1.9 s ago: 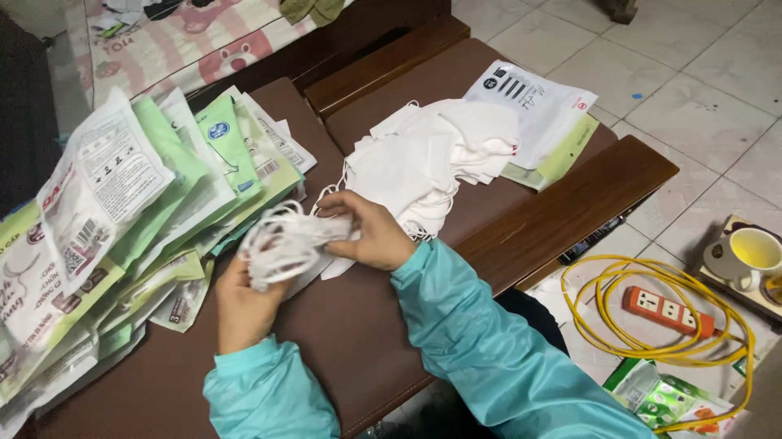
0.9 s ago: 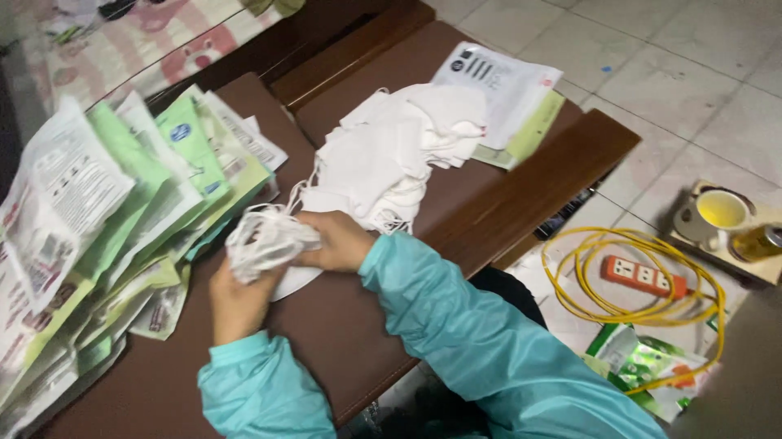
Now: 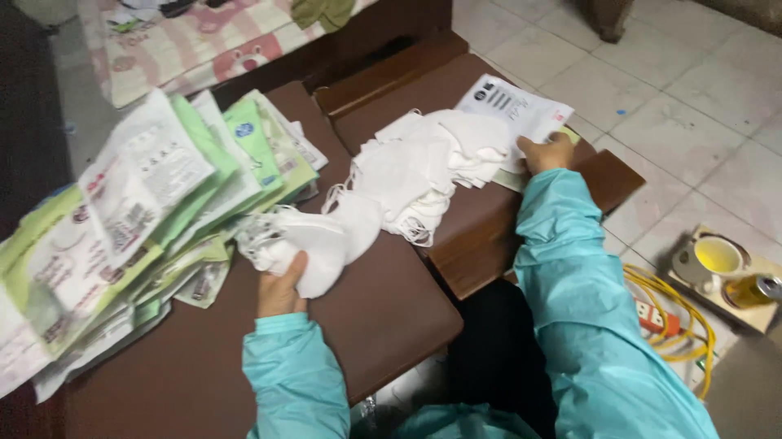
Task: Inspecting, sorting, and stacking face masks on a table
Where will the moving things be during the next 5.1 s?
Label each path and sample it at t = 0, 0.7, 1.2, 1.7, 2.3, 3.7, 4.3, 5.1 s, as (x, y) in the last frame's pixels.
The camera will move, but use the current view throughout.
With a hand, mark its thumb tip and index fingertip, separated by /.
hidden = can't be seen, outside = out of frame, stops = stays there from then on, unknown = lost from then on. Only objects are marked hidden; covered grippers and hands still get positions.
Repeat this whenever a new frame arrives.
stack of white face masks: (296, 248) (273, 325) (180, 393) (298, 318) (334, 273) (292, 316) hidden hidden
white 9A mask pouch: (516, 116) (408, 131) (252, 330) (214, 368) (234, 355) (240, 354) (293, 305) (363, 127)
left hand: (305, 252)/(287, 237) (279, 291)/(280, 280) (181, 411)/(156, 398) (300, 341)/(299, 328) (287, 331)/(266, 307) (284, 340)/(268, 312) (345, 331)/(345, 301) (333, 307)/(324, 287)
right hand: (522, 138)/(550, 134) (476, 179)/(485, 150) (304, 339)/(312, 333) (309, 336)/(300, 302) (327, 280)/(335, 266) (299, 336)/(299, 335) (357, 224)/(356, 216) (387, 153)/(390, 152)

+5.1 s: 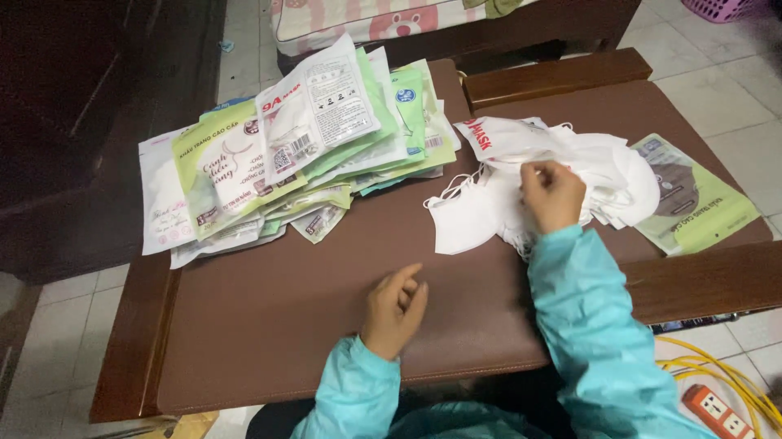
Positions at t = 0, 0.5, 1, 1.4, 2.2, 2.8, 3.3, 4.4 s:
small stack of white face masks: (464, 222) (457, 221) (393, 208) (394, 214) (428, 239) (425, 249) (430, 238) (422, 239)
white face mask: hidden hidden hidden hidden (500, 204) (445, 233) hidden hidden
left hand: (421, 288)/(419, 267) (464, 269)/(451, 219) (381, 215)/(370, 202) (383, 222)/(387, 204) (408, 228)/(394, 199) (393, 215)/(415, 219) (405, 228)/(402, 208) (395, 216)/(401, 217)
right hand: (522, 168)/(524, 168) (481, 213)/(487, 197) (487, 246)/(473, 209) (486, 219)/(481, 212) (523, 227)/(508, 198) (481, 251)/(461, 233) (502, 218)/(529, 188) (514, 215)/(518, 199)

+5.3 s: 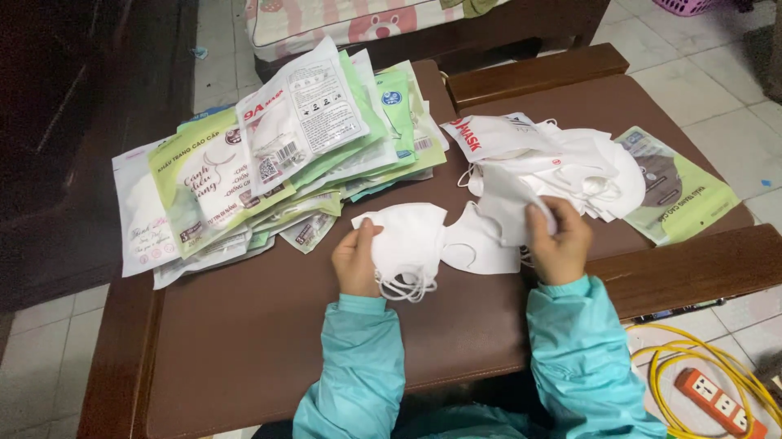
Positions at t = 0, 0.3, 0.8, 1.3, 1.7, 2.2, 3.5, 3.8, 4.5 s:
small stack of white face masks: (404, 244) (424, 256) (413, 240) (403, 240) (427, 258) (426, 250) stops
loose pile of white face masks: (584, 173) (584, 173) (584, 173) (584, 173) (584, 173) (575, 171) (621, 103) (508, 125) (507, 143)
white face mask: (511, 202) (442, 244) hidden hidden hidden hidden hidden hidden hidden
left hand: (372, 223)/(382, 231) (400, 232)/(411, 230) (383, 228)/(379, 224) (385, 236)/(370, 206) (405, 240)/(407, 227) (399, 239)/(393, 226) stops
right hand: (533, 210)/(536, 201) (463, 238)/(463, 228) (492, 237)/(511, 214) (489, 224)/(488, 213) (445, 227)/(446, 214) (578, 155)/(643, 139) (676, 109)/(675, 60) (527, 118)/(556, 101) (530, 209)/(524, 205)

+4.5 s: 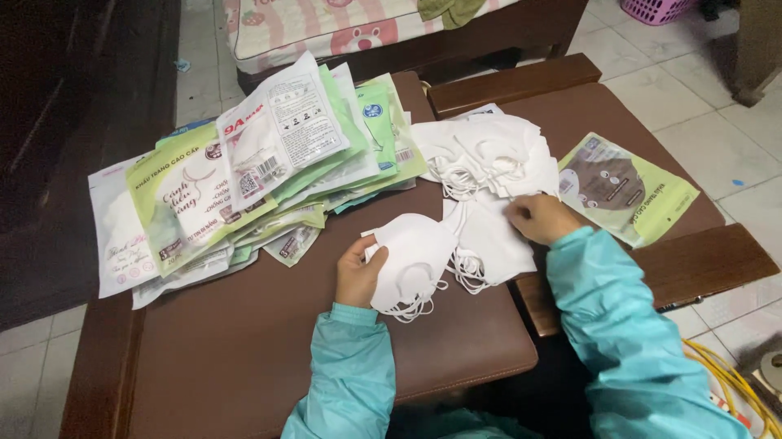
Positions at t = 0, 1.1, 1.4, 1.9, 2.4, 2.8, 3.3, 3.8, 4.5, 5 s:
small stack of white face masks: (409, 260) (403, 249) (392, 255) (399, 249) (403, 255) (402, 259) (400, 259) (402, 257) stops
white face mask: (495, 241) (503, 228) (454, 250) hidden hidden hidden hidden hidden hidden hidden
white face mask: hidden hidden hidden (483, 237) (483, 237) (491, 244) (490, 238) (507, 224) hidden hidden
right hand: (513, 216)/(507, 213) (529, 200)/(526, 191) (472, 215)/(468, 207) (487, 237)/(507, 213) (499, 241)/(517, 225) (507, 234)/(514, 227) (511, 234)/(520, 215) (529, 207)/(531, 201) (502, 245)/(521, 216) (504, 246)/(513, 226)

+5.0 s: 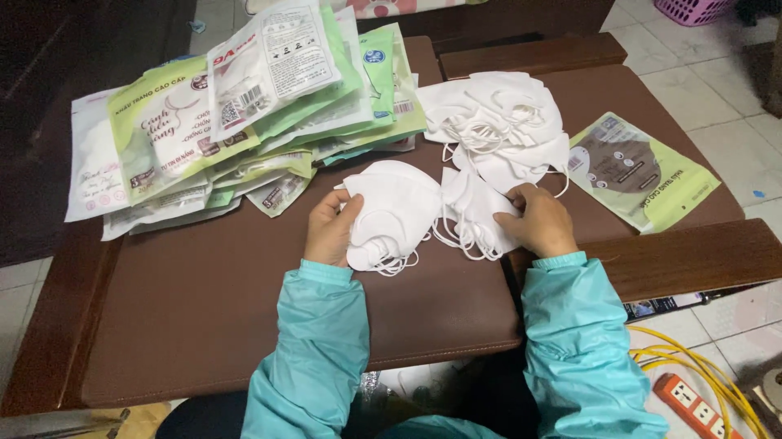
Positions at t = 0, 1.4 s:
white face mask: (479, 212) (423, 203)
left hand: (361, 195)/(359, 198) (391, 197)/(393, 184)
right hand: (499, 218)/(510, 199) (445, 186)/(451, 172)

